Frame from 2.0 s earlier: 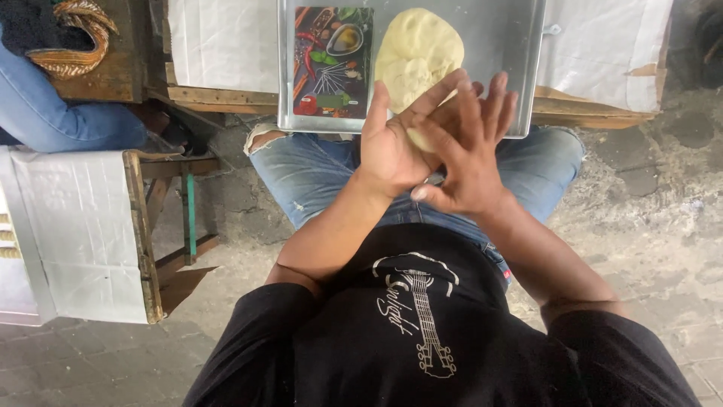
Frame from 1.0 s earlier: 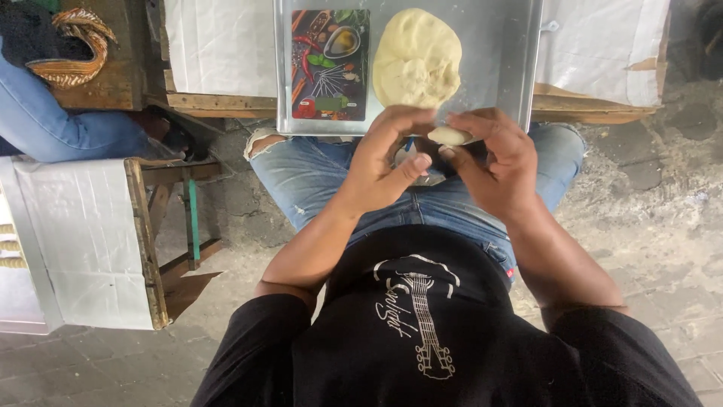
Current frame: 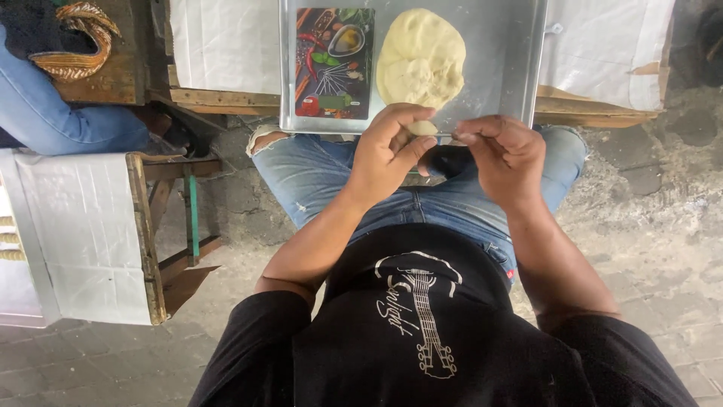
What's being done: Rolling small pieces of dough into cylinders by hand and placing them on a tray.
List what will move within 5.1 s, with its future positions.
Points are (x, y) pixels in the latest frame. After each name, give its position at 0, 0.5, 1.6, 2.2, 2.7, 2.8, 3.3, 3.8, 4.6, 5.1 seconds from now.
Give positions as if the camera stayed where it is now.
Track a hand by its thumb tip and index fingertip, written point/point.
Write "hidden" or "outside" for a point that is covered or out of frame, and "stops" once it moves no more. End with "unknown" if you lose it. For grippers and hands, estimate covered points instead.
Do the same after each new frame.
small tapered dough piece: (423, 128) (418, 125) (441, 141) (438, 138) (438, 135) (440, 138) (444, 145) (435, 129) (444, 139) (445, 144)
left hand: (431, 139)/(431, 110) (437, 133)/(426, 97) (441, 153)/(446, 126) (433, 147)/(440, 126) (433, 149)/(434, 118) (435, 150)/(435, 121) (430, 153)/(430, 130) (427, 135)/(433, 115) (434, 148)/(439, 122) (436, 157)/(440, 133)
right hand: (461, 135)/(461, 132) (474, 98)/(471, 96) (443, 149)/(448, 128) (448, 145)/(452, 129) (444, 143)/(450, 127) (443, 146)/(451, 130) (437, 160)/(449, 137) (445, 151)/(477, 112) (452, 147)/(472, 127) (453, 150)/(455, 140)

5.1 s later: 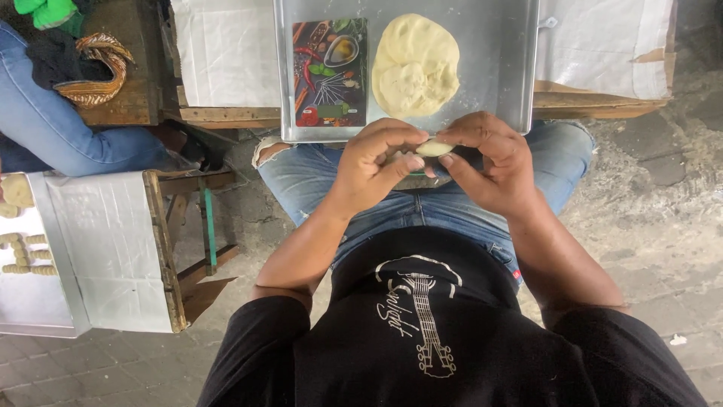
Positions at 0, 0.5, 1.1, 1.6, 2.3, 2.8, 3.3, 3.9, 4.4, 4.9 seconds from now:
small tapered dough piece: (434, 148) (432, 148) (426, 143) (422, 147) (426, 145) (428, 142) (413, 95) outside stops
left hand: (425, 162)/(427, 137) (424, 161)/(427, 130) (420, 155)/(421, 132) (410, 153)/(417, 135) (420, 159)/(422, 132) (414, 152)/(416, 133) (405, 103)/(408, 97) outside outside outside
right hand: (443, 153)/(444, 143) (435, 156)/(438, 133) (429, 149)/(430, 124) (433, 151)/(430, 137) (440, 148)/(440, 134) (428, 152)/(432, 126) (414, 116)/(422, 83) (454, 149)/(457, 123) (455, 140)/(458, 117) (457, 140)/(461, 114)

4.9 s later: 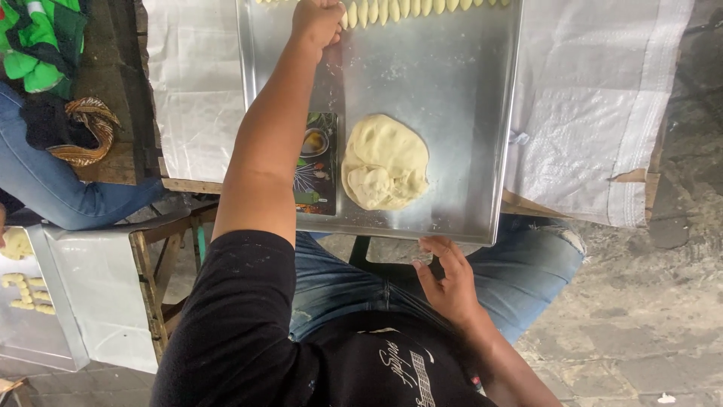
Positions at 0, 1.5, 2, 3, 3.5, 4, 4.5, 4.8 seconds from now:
small tapered dough piece: hidden hidden hidden hidden hidden (324, 187) (363, 223) (383, 300)
left hand: (340, 8)/(341, 8) (391, 221)/(384, 170) (376, 198)/(377, 175) (391, 200)/(393, 173) (363, 295)/(364, 269) (295, 186)/(284, 158) (362, 221)/(370, 205) (382, 306)/(388, 290)
right hand: (418, 264)/(422, 242) (395, 220)/(398, 198) (380, 205)/(374, 200) (388, 218)/(380, 207) (385, 303)/(378, 255) (405, 323)/(385, 288) (416, 290)/(416, 294) (386, 300)/(398, 291)

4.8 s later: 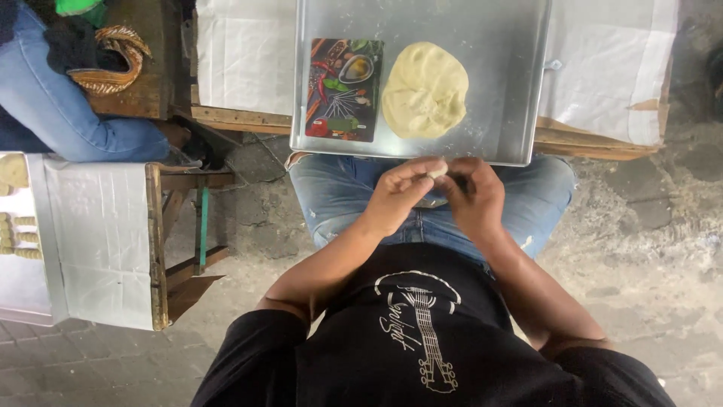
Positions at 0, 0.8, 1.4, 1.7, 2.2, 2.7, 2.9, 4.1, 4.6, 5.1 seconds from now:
left hand: (434, 181)/(441, 163) (357, 255)/(357, 155) (349, 184)/(414, 159) (365, 186)/(414, 162) (322, 169)/(380, 112) (368, 191)/(419, 161) (346, 186)/(399, 124) (384, 167)/(409, 141) (393, 203)/(418, 142) (356, 179)/(389, 113)
right hand: (434, 181)/(447, 169) (371, 237)/(364, 128) (394, 234)/(390, 133) (390, 233)/(381, 118) (372, 291)/(352, 203) (393, 234)/(386, 135) (377, 259)/(371, 175) (400, 210)/(390, 138) (435, 213)/(429, 131) (382, 291)/(374, 182)

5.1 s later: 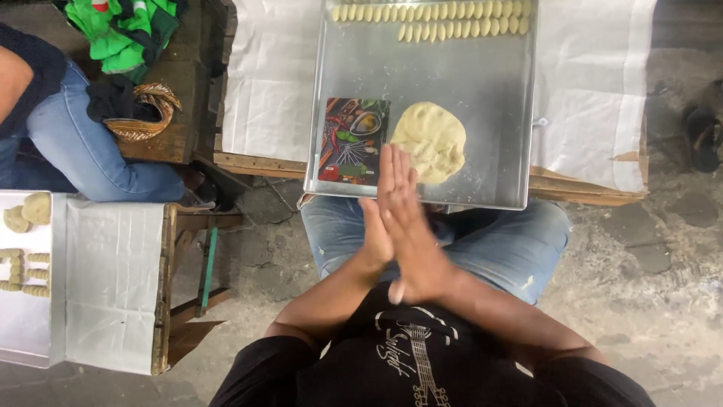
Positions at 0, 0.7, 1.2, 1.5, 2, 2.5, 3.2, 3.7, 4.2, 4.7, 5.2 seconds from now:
small tapered dough piece: hidden hidden (408, 184) (418, 191) (442, 198) (438, 208) (435, 206) (427, 202) (426, 199) (417, 149) (381, 34)
left hand: (357, 200)/(387, 144) (417, 252)/(424, 180) (358, 140)/(437, 107) (365, 150)/(431, 113) (430, 213)/(433, 187) (427, 217)/(430, 207) (424, 223)/(423, 196) (422, 214)/(424, 194) (423, 212)/(425, 191) (409, 154)/(412, 150) (374, 34)/(372, 38)
right hand: (381, 301)/(374, 198) (443, 236)/(445, 155) (486, 179)/(469, 173) (406, 201)/(417, 172) (432, 215)/(438, 187) (427, 228)/(431, 198) (430, 218)/(434, 198) (430, 212)/(433, 195) (431, 211)/(432, 194) (422, 173)/(430, 155) (466, 212)/(467, 199)

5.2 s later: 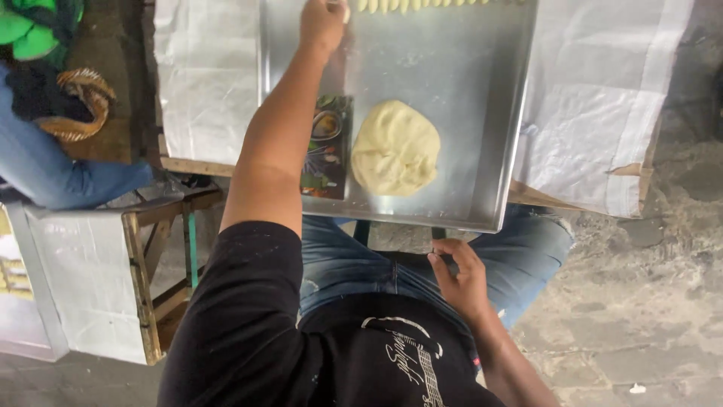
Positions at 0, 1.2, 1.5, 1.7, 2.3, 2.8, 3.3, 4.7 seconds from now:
small tapered dough piece: (345, 11) (362, 30) hidden hidden hidden hidden hidden hidden
left hand: (338, 7)/(338, 10) (394, 194)/(384, 156) (391, 187)/(393, 153) (386, 182)/(388, 150) (401, 186)/(398, 157) (390, 188)/(396, 154) outside (316, 175)/(298, 149)
right hand: (432, 258)/(434, 245) (386, 201)/(391, 178) (388, 201)/(387, 188) (389, 235)/(390, 227) (403, 202)/(400, 187) (410, 206)/(410, 194) (446, 190)/(426, 186) (378, 289)/(358, 260)

